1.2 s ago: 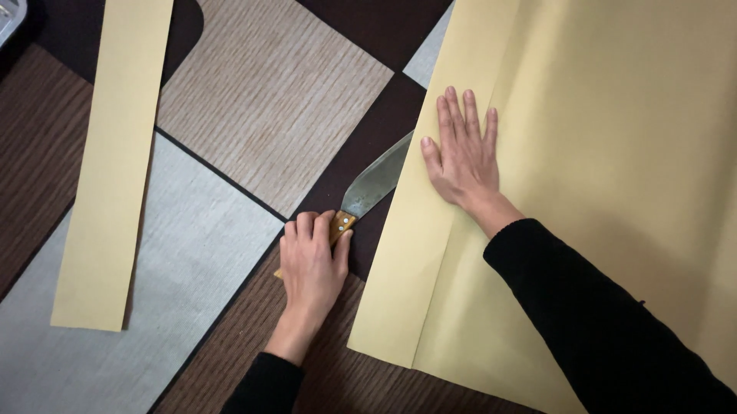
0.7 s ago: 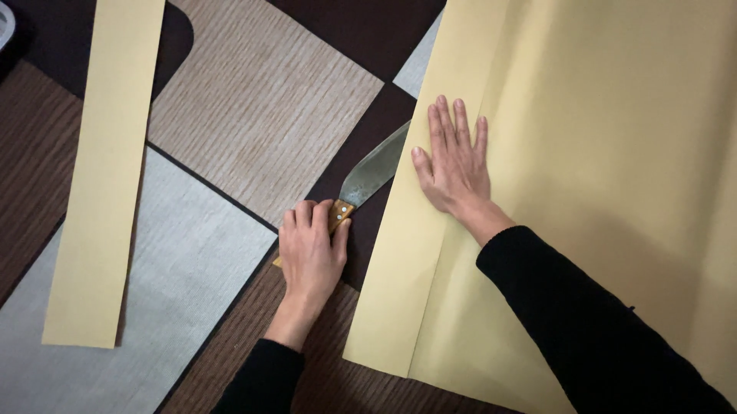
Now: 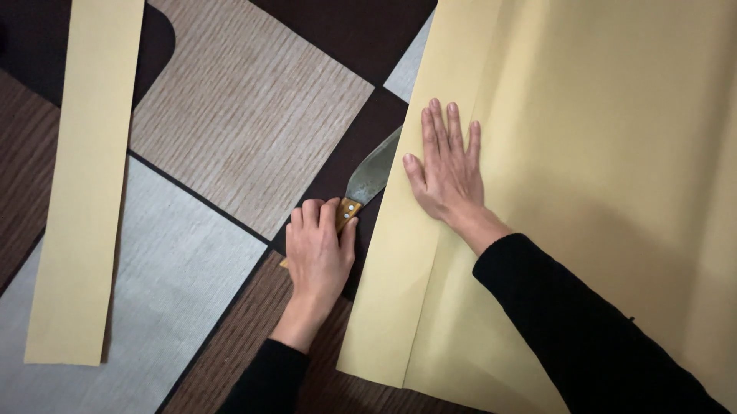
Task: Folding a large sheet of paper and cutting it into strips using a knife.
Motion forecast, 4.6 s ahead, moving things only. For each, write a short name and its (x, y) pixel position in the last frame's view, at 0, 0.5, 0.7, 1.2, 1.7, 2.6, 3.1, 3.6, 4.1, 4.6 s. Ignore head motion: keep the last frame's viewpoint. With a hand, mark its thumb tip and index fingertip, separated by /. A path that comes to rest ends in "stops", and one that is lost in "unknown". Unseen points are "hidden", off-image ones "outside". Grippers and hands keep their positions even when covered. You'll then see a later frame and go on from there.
knife with wooden handle: (357, 195) (360, 180) (361, 172) (366, 152) (368, 136) (375, 124) (376, 118) (376, 103) (381, 81) (384, 92)
left hand: (353, 225)/(337, 205) (356, 210)/(338, 191) (358, 201)/(340, 182) (363, 183)/(344, 163) (364, 166)/(347, 147) (369, 153)/(353, 136) (371, 147)/(355, 129) (373, 134)/(357, 112) (377, 113)/(358, 96) (379, 123)/(362, 103)

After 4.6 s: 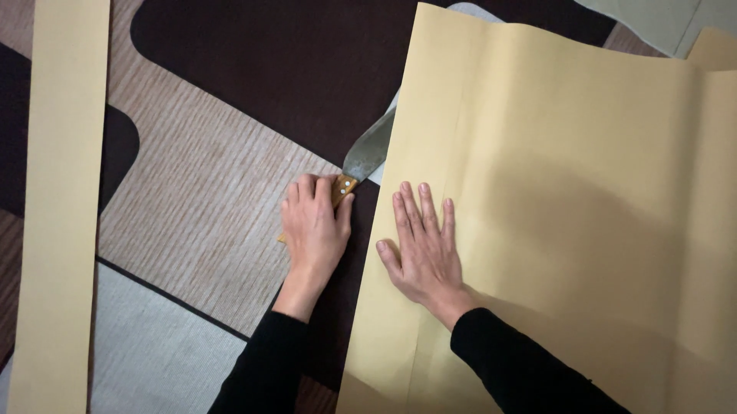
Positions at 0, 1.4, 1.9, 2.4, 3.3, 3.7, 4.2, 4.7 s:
knife with wooden handle: (355, 170) (360, 112) (361, 98) (364, 84) (329, 144) (275, 278) (267, 296) (267, 296)
left hand: (352, 201)/(334, 183) (357, 145)/(337, 128) (359, 129)/(339, 113) (361, 117)/(342, 101) (329, 177)/(308, 162) (272, 315)/(250, 299) outside/(327, 374) (325, 397)/(315, 412)
right hand: (378, 244)/(395, 194) (377, 246)/(394, 196) (376, 246)/(394, 198) (375, 248)/(393, 198) (390, 243)/(396, 211) (393, 236)/(396, 224) (396, 267)/(399, 239) (404, 299)/(412, 268)

